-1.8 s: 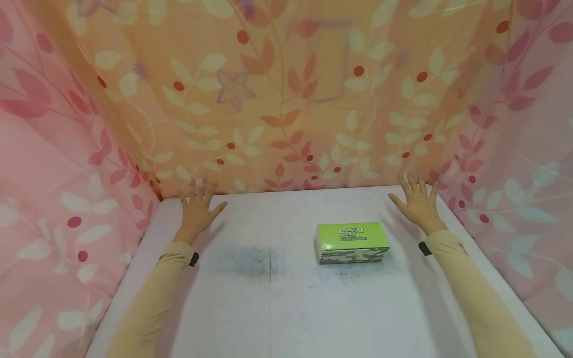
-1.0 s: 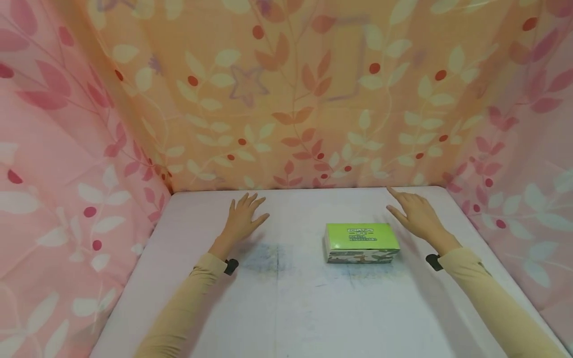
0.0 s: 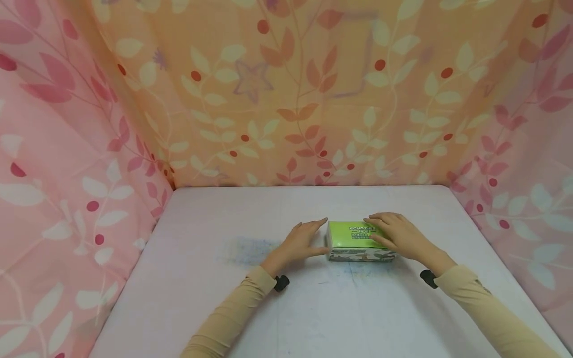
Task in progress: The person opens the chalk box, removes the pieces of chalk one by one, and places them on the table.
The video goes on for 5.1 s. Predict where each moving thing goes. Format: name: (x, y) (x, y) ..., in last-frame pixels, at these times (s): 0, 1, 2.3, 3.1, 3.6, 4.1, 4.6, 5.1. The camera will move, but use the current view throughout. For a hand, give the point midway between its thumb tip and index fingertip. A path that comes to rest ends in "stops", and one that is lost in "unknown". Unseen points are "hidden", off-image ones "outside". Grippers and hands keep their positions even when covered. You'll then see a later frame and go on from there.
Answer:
left hand: (329, 235) (333, 238) (333, 239) (332, 238) (332, 238) (334, 237) (346, 229) (347, 226)
right hand: (368, 231) (367, 235) (388, 212) (391, 220) (382, 218) (386, 219) (382, 217) (376, 226)

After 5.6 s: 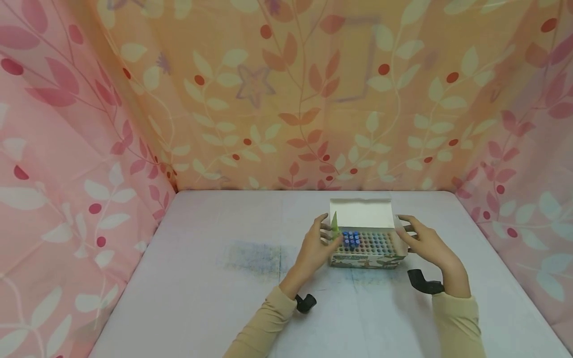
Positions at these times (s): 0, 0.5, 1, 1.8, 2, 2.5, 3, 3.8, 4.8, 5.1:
left hand: (334, 225) (321, 227) (313, 231) (312, 239) (312, 240) (313, 230) (335, 229) (344, 233) (356, 235) (357, 234)
right hand: (397, 225) (417, 226) (424, 236) (412, 245) (411, 245) (414, 223) (373, 234) (367, 242) stops

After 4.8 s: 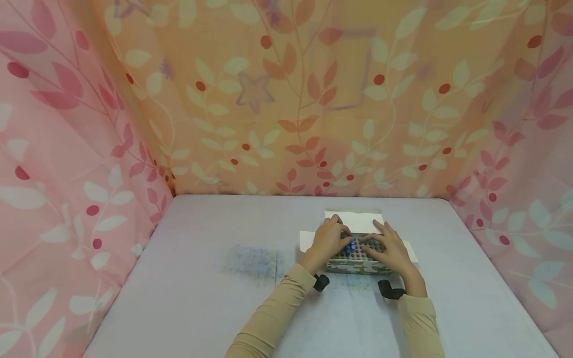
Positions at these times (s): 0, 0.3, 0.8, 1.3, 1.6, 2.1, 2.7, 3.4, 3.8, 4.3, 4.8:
blue chalk stick: hidden hidden hidden (353, 238) (351, 237) (341, 235) (322, 240) (296, 254) (291, 261) stops
left hand: (352, 239) (353, 239) (352, 237) (353, 230) (351, 226) (340, 225) (319, 228) (294, 241) (289, 247) (288, 252) (286, 252)

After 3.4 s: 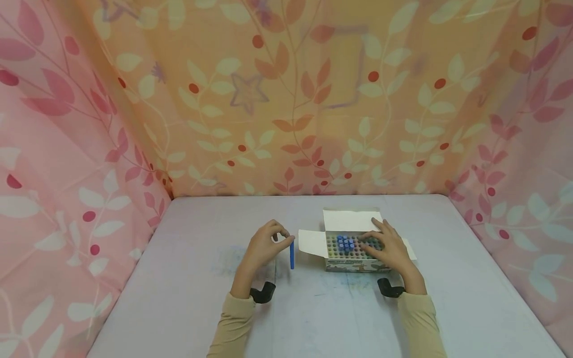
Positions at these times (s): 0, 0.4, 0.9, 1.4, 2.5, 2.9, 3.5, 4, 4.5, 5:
blue chalk stick: (292, 255) (288, 262) stops
left hand: (291, 241) (287, 248) (286, 252) (285, 252) (323, 233) (338, 239) (351, 242) (351, 242) (352, 242) (353, 235)

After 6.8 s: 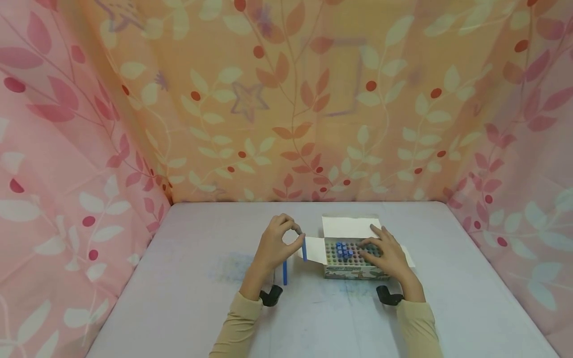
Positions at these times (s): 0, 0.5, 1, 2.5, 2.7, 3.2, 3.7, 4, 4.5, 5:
blue chalk stick: (304, 248) (290, 256) (280, 267) (278, 271) stops
left hand: (301, 238) (287, 244) (279, 254) (278, 256) (281, 250) (295, 236) (326, 243) (342, 249) (350, 252) (352, 252)

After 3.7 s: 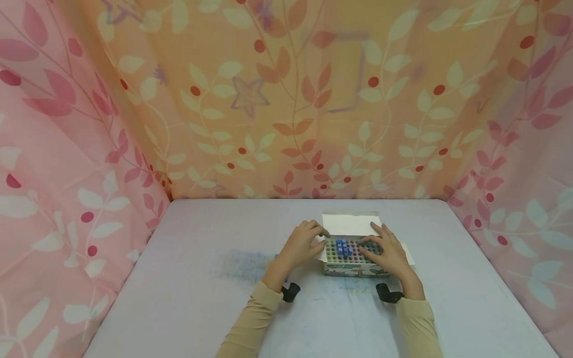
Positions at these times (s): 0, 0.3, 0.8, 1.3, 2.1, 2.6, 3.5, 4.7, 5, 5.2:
blue chalk stick: hidden hidden hidden hidden hidden (349, 243) (321, 240) (276, 259) (272, 265) (270, 267)
left hand: (327, 241) (342, 247) (350, 250) (352, 250) (353, 244) (350, 237) (321, 235) (278, 252) (273, 254) (271, 255)

